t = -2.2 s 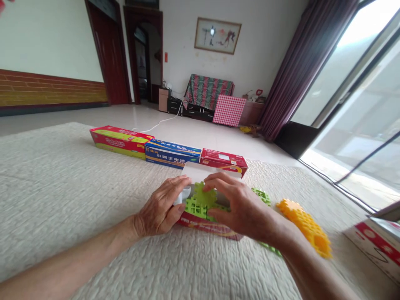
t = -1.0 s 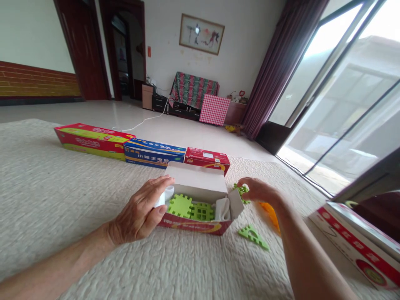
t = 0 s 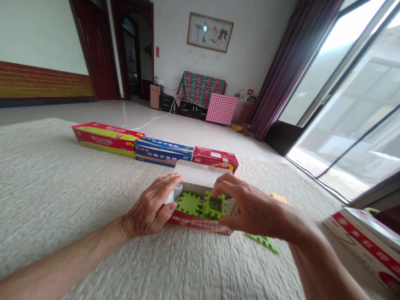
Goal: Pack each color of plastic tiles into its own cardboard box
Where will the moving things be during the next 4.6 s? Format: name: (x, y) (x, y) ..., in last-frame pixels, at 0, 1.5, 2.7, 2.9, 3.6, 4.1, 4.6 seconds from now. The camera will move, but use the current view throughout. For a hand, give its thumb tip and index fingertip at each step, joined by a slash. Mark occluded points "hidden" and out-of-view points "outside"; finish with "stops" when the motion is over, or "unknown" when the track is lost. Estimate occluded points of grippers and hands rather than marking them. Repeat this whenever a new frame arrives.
green square grid tile: hidden (253, 193) (188, 203) stops
green square frame tile: hidden hidden hidden (252, 197) (251, 194) (231, 181) (212, 207)
right hand: (227, 216)/(217, 201) (254, 198)/(246, 196) (204, 187)/(208, 183) (245, 173)/(241, 170) (255, 201)/(245, 194) (234, 194)/(232, 180) (223, 207)/(220, 194)

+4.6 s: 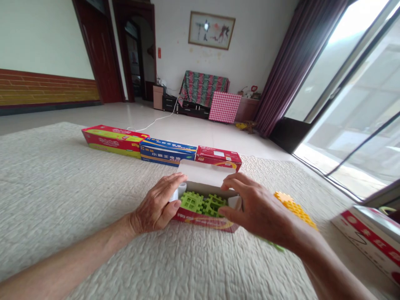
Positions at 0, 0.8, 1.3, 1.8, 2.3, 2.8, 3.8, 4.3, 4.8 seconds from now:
red cardboard box with yellow swoosh: (205, 208) (205, 208) (205, 208) (205, 208) (205, 208) (205, 208) (205, 205) (219, 249) outside
green square frame tile: (256, 195) (255, 195) (235, 174) (218, 207) stops
left hand: (177, 201)/(189, 179) (177, 201)/(189, 180) (178, 201)/(188, 179) (177, 202)/(188, 180) (178, 201)/(188, 179) (178, 201)/(187, 178) (172, 181)/(170, 170) (183, 228)/(179, 202) (160, 280)/(153, 229)
right hand: (227, 205)/(224, 192) (260, 203)/(249, 196) (239, 187)/(235, 169) (227, 208)/(219, 189) (276, 225)/(271, 214) (280, 238)/(275, 230) (256, 211)/(254, 193) unknown

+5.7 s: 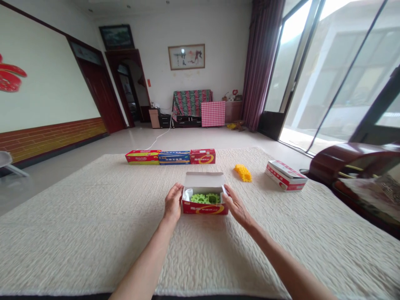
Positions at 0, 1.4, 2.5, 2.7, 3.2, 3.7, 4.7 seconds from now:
red cardboard box with yellow swoosh: (205, 200) (217, 199) stops
left hand: (182, 189)/(180, 184) (195, 186)/(199, 183) (198, 187)/(201, 182) (198, 189)/(202, 183) (197, 191)/(203, 185) stops
right hand: (225, 195)/(223, 186) (236, 194)/(233, 190) (236, 197)/(233, 192) (236, 197)/(233, 192) (239, 196)/(234, 193) stops

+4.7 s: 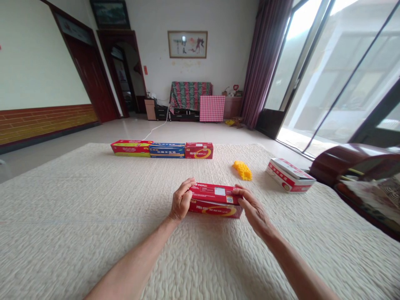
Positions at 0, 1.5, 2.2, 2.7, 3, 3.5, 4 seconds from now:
red cardboard box with yellow swoosh: (215, 201) (217, 169) (228, 147) stops
white cardboard box with red stripe: (290, 175) (290, 175) (290, 175) (290, 175) (290, 175) (285, 176) (268, 157)
left hand: (189, 191)/(197, 184) (195, 164)/(200, 161) (203, 164)/(207, 164) (204, 165)/(207, 164) stops
right hand: (240, 198)/(233, 194) (236, 177)/(235, 174) (236, 149)/(234, 145) (233, 150)/(229, 146) (234, 151)/(229, 145) (269, 165)/(278, 155) (261, 158)/(261, 144)

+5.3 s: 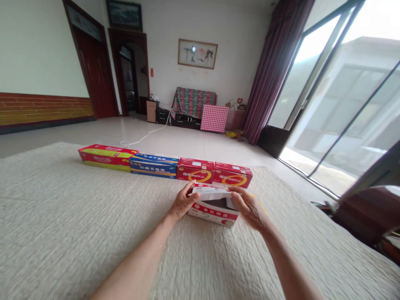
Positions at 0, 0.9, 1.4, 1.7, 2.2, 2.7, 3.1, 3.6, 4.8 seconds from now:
white cardboard box with red stripe: (214, 207) (217, 209) (216, 206) (215, 201) (216, 202) (212, 201) (210, 200) stops
left hand: (198, 192)/(196, 180) (203, 198)/(201, 184) (204, 200)/(202, 184) (200, 197)/(200, 185) (202, 203)/(201, 183) (186, 189)/(191, 177) (186, 193)/(195, 189) (192, 193)/(196, 184) (193, 195)/(193, 179)
right hand: (234, 194)/(228, 191) (237, 190)/(236, 188) (229, 203)/(229, 189) (239, 192)/(234, 183) (235, 197)/(234, 196) (233, 197)/(228, 190) (235, 204)/(231, 195) (235, 202)/(229, 195) (264, 217)/(261, 214)

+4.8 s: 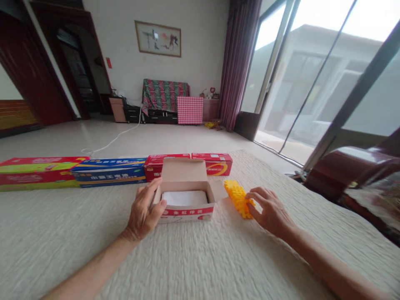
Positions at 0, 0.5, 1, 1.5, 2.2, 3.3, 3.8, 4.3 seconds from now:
yellow square frame tile: (249, 208) (196, 184) (170, 200) stops
yellow square frame tile: hidden hidden (242, 207) (242, 207) (245, 201) (195, 198) stops
solid yellow square tile: hidden hidden hidden hidden hidden (240, 204) (242, 206) (229, 222)
right hand: (249, 203)/(245, 201) (200, 177)/(197, 177) (174, 186)/(174, 189) (242, 181)/(240, 183) (250, 192)/(247, 192) (237, 180)/(235, 182) (237, 198)/(242, 195) (233, 222)/(232, 208)

